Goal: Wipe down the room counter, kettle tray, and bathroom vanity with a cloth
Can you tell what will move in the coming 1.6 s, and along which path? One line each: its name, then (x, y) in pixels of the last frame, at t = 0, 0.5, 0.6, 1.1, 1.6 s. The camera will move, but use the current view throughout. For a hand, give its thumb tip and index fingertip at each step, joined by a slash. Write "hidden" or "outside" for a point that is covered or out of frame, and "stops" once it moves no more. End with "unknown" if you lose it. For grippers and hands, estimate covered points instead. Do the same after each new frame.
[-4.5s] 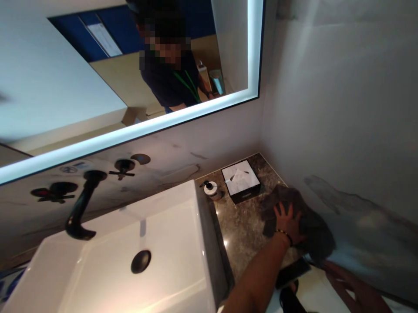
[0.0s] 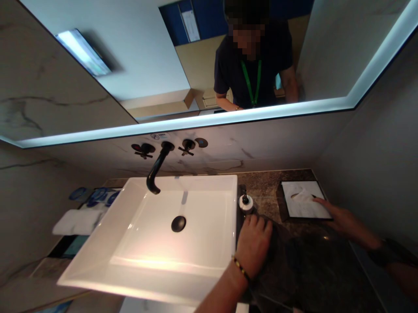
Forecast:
white soap dispenser with black pump: (246, 203) (253, 198) (258, 194) (268, 186) (267, 186)
left hand: (267, 233)/(270, 225) (253, 192)/(252, 194) (259, 186)/(258, 188) (270, 182)/(269, 180) (296, 271)/(289, 242)

